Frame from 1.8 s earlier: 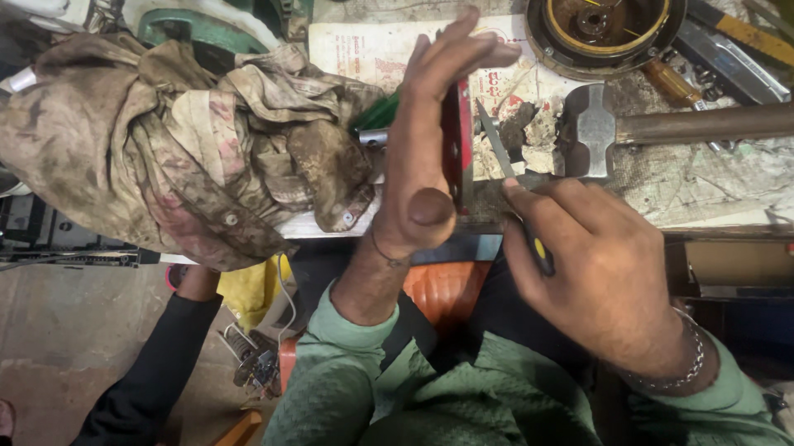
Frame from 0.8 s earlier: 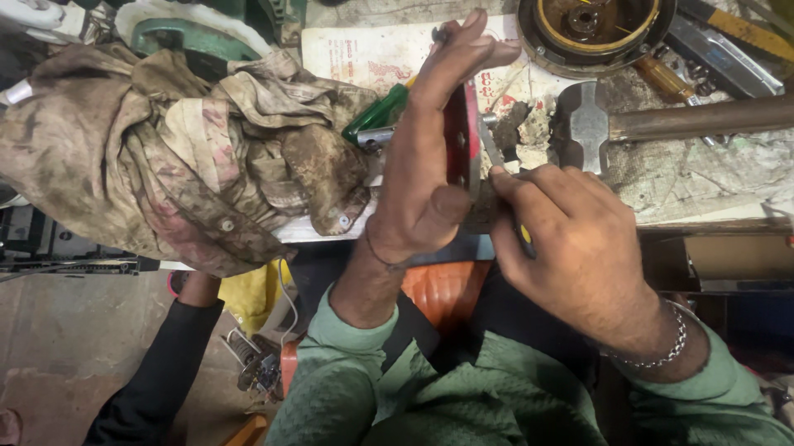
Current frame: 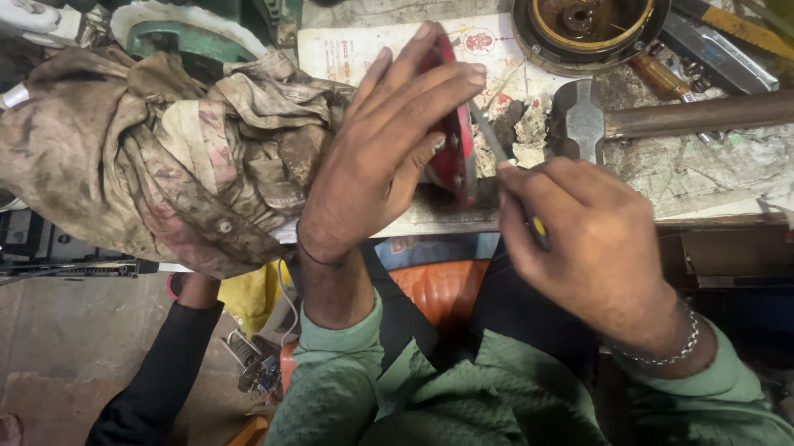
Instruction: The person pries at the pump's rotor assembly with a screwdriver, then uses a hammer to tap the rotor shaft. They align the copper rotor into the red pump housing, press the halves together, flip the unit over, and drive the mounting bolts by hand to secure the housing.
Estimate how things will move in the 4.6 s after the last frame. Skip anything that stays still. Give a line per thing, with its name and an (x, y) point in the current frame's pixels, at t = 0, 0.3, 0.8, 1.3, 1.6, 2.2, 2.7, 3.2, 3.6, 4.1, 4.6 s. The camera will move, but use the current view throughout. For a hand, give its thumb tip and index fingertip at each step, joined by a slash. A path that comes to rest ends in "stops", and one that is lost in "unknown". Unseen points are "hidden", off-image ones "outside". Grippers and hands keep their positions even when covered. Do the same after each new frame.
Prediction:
red motor housing with copper windings and shaft: (454, 134) (438, 132) (453, 125) (456, 104) (473, 101) (523, 101) (549, 101) (550, 102) (550, 105) (551, 102) (548, 98)
metal file with black and yellow handle: (509, 173) (559, 158) (582, 202) (524, 156) (558, 125) (624, 49) (618, 80) (614, 128) (612, 133) (616, 129) (604, 146)
left hand: (439, 143)/(465, 86) (462, 153)/(402, 50) (490, 121)/(400, 79) (464, 95)/(427, 88) (474, 104)/(447, 106) (501, 174)/(475, 50) (527, 179)/(533, 62) (498, 121)/(502, 92) (498, 124)/(499, 101) (550, 169)/(511, 50) (550, 145)/(494, 51)
right hand: (506, 199)/(505, 174) (556, 183)/(561, 158) (584, 236)/(584, 194) (488, 198)/(511, 180) (534, 172)/(553, 158) (605, 100)/(606, 79) (607, 117)/(611, 93) (604, 159)/(626, 131) (600, 166)/(621, 140) (602, 163)/(615, 140) (606, 174)/(609, 144)

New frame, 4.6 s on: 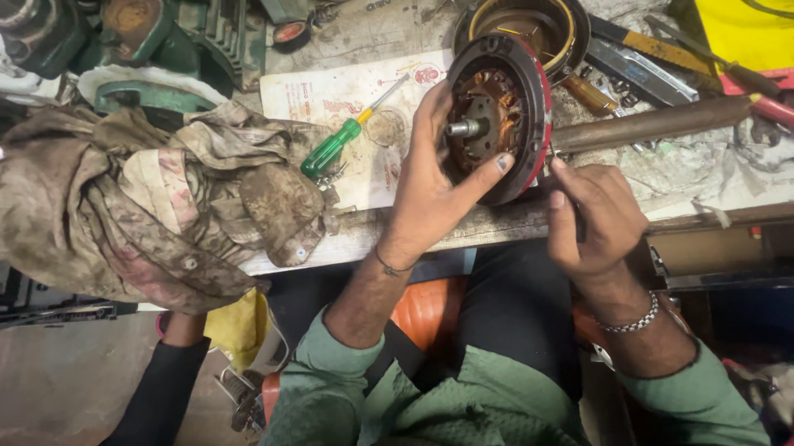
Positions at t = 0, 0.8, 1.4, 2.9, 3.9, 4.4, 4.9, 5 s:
red motor housing with copper windings and shaft: (496, 121) (469, 139) (462, 142) (446, 134) (461, 128) (475, 132) (481, 141) (482, 149)
metal file with black and yellow handle: (555, 161) (523, 186) (511, 188) (517, 186) (518, 182) (526, 186) (533, 177) (522, 186)
left hand: (503, 163)/(443, 82) (468, 183)/(436, 85) (458, 188)/(423, 90) (466, 199)/(405, 86) (466, 186)/(424, 82) (457, 185)/(454, 93) (454, 193)/(471, 106) (447, 203)/(471, 113)
right hand: (561, 187)/(558, 159) (528, 211)/(529, 186) (520, 213)/(514, 188) (532, 213)/(524, 188) (529, 207)/(523, 185) (537, 208)/(529, 183) (537, 203)/(532, 179) (531, 211)/(523, 186)

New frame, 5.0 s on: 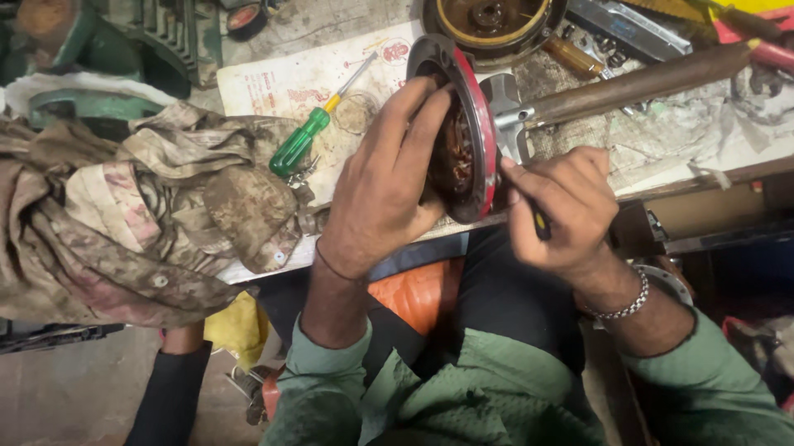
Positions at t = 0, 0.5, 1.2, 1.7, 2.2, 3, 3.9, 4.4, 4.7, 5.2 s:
red motor housing with copper windings and shaft: (462, 129) (460, 119) (501, 124) (495, 112) (473, 111) (448, 117) stops
metal file with black and yellow handle: (509, 164) (507, 155) (550, 206) (538, 194) (526, 181) (525, 149) (517, 147) (515, 151) (523, 140) (525, 139)
left hand: (431, 188)/(446, 91) (432, 185)/(440, 73) (462, 194)/(494, 101) (492, 205)/(456, 81) (490, 215)/(420, 87) (485, 208)/(419, 59) (451, 187)/(426, 74) (453, 184)/(428, 73) stops
right hand: (520, 189)/(509, 164) (515, 178)/(507, 155) (533, 187)/(536, 171) (528, 173)/(527, 149) (516, 184)/(503, 160) (534, 166)/(528, 154) (523, 171)/(517, 152) (523, 170)/(514, 148) (528, 160)/(520, 145) (530, 162)/(521, 138)

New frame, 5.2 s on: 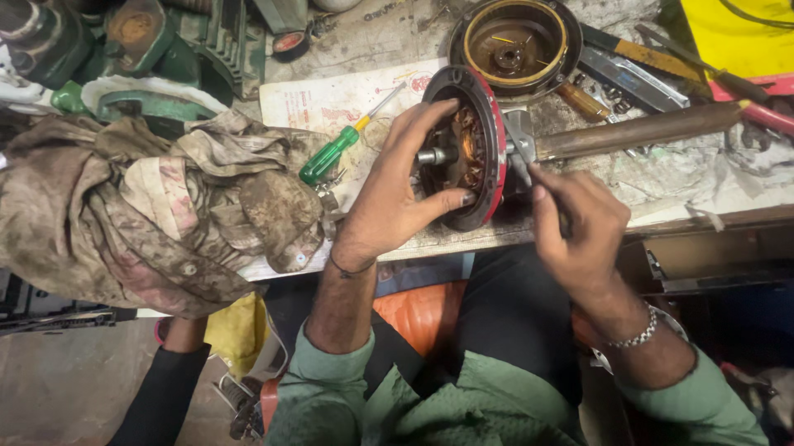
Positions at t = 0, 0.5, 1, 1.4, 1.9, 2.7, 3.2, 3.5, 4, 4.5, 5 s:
metal file with black and yellow handle: (535, 171) (522, 181) (517, 186) (524, 176) (528, 173) (529, 170) (528, 174) (531, 168) (531, 175) (519, 193) (639, 113)
right hand: (538, 192)/(531, 169) (531, 200)/(524, 177) (526, 206)/(519, 182) (533, 199)/(526, 175) (535, 198)/(528, 175) (535, 195)/(530, 173) (534, 199)/(527, 176) (536, 194)/(531, 172) (532, 200)/(527, 177) (526, 207)/(518, 182) (619, 141)/(627, 128)

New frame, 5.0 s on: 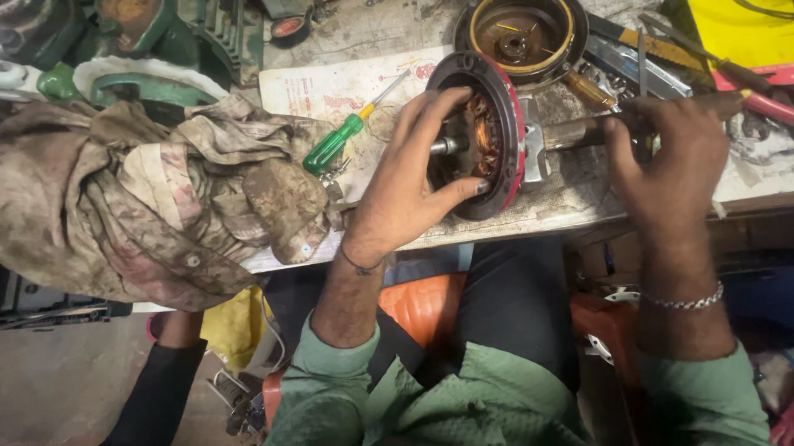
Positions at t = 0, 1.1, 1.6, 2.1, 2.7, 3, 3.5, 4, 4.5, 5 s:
red motor housing with copper windings and shaft: (484, 136) (496, 103) (466, 116) (397, 114) (407, 142) (416, 130) (412, 122) (422, 127) (429, 131) (407, 130)
metal file with black and yellow handle: (643, 102) (643, 76) stops
hammer with wooden handle: (595, 130) (595, 130) (595, 130) (595, 127) (611, 142) (652, 116) (656, 157) (596, 143) (624, 146) (600, 145)
left hand: (481, 193)/(464, 90) (378, 111)/(355, 57) (415, 104)/(520, 126) (332, 109)/(433, 75) (352, 137)/(436, 114) (345, 124)/(433, 92) (348, 114)/(428, 99) (360, 120)/(434, 99) (368, 123)/(440, 100) (343, 125)/(414, 95)
right hand: (621, 131)/(628, 118) (589, 78)/(557, 76) (563, 46)/(529, 61) (590, 156)/(595, 108) (612, 169)/(621, 131) (663, 141)/(644, 139) (698, 99)/(620, 146) (579, 166)/(559, 164) (611, 158)/(585, 160) (596, 160)/(568, 162)

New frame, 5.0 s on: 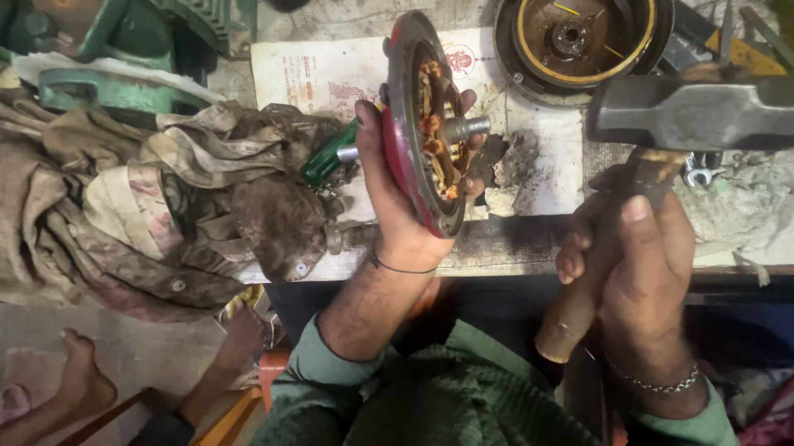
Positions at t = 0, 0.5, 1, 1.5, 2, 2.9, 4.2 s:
red motor housing with copper windings and shaft: (424, 128) (428, 133) (438, 136) (443, 137) (428, 132) (432, 131) (472, 151)
hammer with wooden handle: (645, 180) (604, 185) (593, 190) (581, 196) (609, 188) (616, 171) (704, 202)
left hand: (351, 120)/(437, 82) (355, 132)/(418, 81) (383, 143)/(434, 90) (387, 141)/(434, 82) (370, 135)/(414, 68) (373, 110)/(440, 75) (392, 127)/(492, 87)
right hand: (636, 200)/(603, 188) (597, 211)/(568, 200) (590, 218)/(552, 201) (583, 223)/(545, 204) (593, 210)/(582, 187) (624, 209)/(630, 157) (491, 232)/(538, 115)

